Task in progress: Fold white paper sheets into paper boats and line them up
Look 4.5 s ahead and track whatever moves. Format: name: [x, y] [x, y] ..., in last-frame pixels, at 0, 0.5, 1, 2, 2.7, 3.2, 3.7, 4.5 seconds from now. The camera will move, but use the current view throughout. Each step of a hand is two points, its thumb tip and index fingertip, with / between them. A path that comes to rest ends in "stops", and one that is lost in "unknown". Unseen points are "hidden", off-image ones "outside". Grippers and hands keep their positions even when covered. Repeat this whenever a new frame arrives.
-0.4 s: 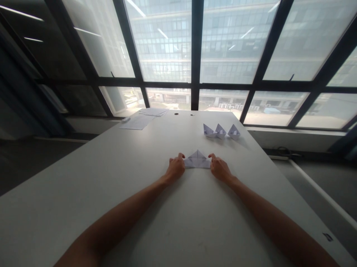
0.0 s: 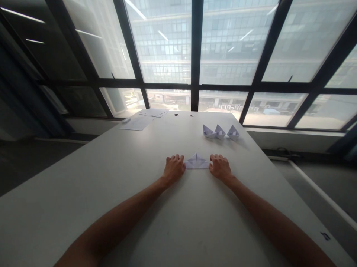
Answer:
left hand: [184, 163]/[185, 162] [193, 170]/[192, 163] [185, 164]/[190, 157] [195, 162]/[190, 153] [196, 166]/[194, 156] [200, 177]/[202, 173] [199, 179]/[201, 168] [197, 170]/[201, 171]
right hand: [211, 164]/[210, 162] [205, 165]/[207, 166] [204, 163]/[203, 157] [208, 161]/[205, 150] [204, 162]/[205, 155] [205, 166]/[202, 162] [201, 172]/[201, 169] [206, 169]/[200, 170]

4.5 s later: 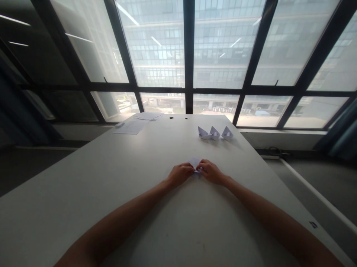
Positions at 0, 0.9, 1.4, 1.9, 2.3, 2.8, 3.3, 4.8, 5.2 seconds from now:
white paper folded into a boat: [196, 165] [199, 177] [199, 177] [199, 171] [203, 168] [199, 165] [202, 168] [203, 162] [201, 164]
left hand: [193, 172]/[197, 173] [193, 171]/[197, 171] [194, 173]/[197, 170] [195, 167]/[194, 161] [196, 165]/[196, 159] [195, 166]/[194, 158] [195, 167]/[194, 167] [204, 162]/[204, 170] [202, 161]/[203, 171]
right hand: [203, 170]/[197, 171] [205, 169]/[204, 167] [204, 174]/[205, 167] [205, 167]/[206, 161] [209, 163]/[210, 163] [205, 167]/[205, 160] [208, 164]/[209, 163] [207, 161]/[208, 167] [206, 163]/[207, 168]

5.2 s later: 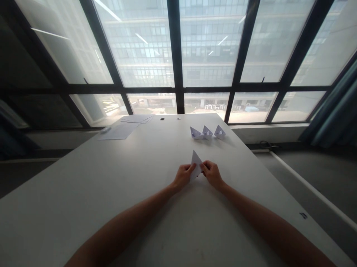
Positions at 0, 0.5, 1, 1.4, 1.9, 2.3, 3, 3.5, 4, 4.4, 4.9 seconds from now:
white paper folded into a boat: [195, 165] [199, 164] [199, 166] [198, 167] [186, 165] [186, 165] [186, 171] [187, 167] [184, 157] [182, 160] [181, 165]
left hand: [196, 163]/[198, 172] [196, 164]/[202, 168] [200, 167]/[203, 170] [200, 165]/[201, 164] [185, 164]/[188, 160] [180, 165]/[185, 160] [187, 164]/[187, 166] [185, 161]/[185, 166] [173, 154]/[173, 153] [182, 161]/[183, 161] [175, 154]/[176, 155]
right hand: [200, 164]/[202, 169] [203, 161]/[204, 163] [199, 166]/[202, 168] [198, 165]/[202, 167] [193, 162]/[189, 159] [193, 161]/[189, 160] [186, 165]/[187, 163] [189, 161]/[193, 166] [198, 155]/[201, 157] [188, 168]/[190, 170] [185, 174]/[187, 177]

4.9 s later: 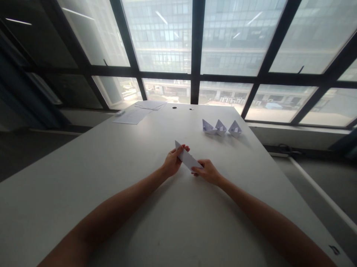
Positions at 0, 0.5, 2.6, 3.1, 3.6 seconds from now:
white paper folded into a boat: [189, 159] [193, 152] [249, 132] [251, 133] [239, 130]
left hand: [184, 147]/[185, 147] [187, 148]/[188, 145] [193, 157]/[194, 151] [193, 154]/[194, 150] [192, 154]/[195, 151]
right hand: [192, 168]/[194, 172] [197, 163]/[197, 164] [250, 130]/[252, 132] [260, 128]/[255, 132] [239, 126]/[237, 131]

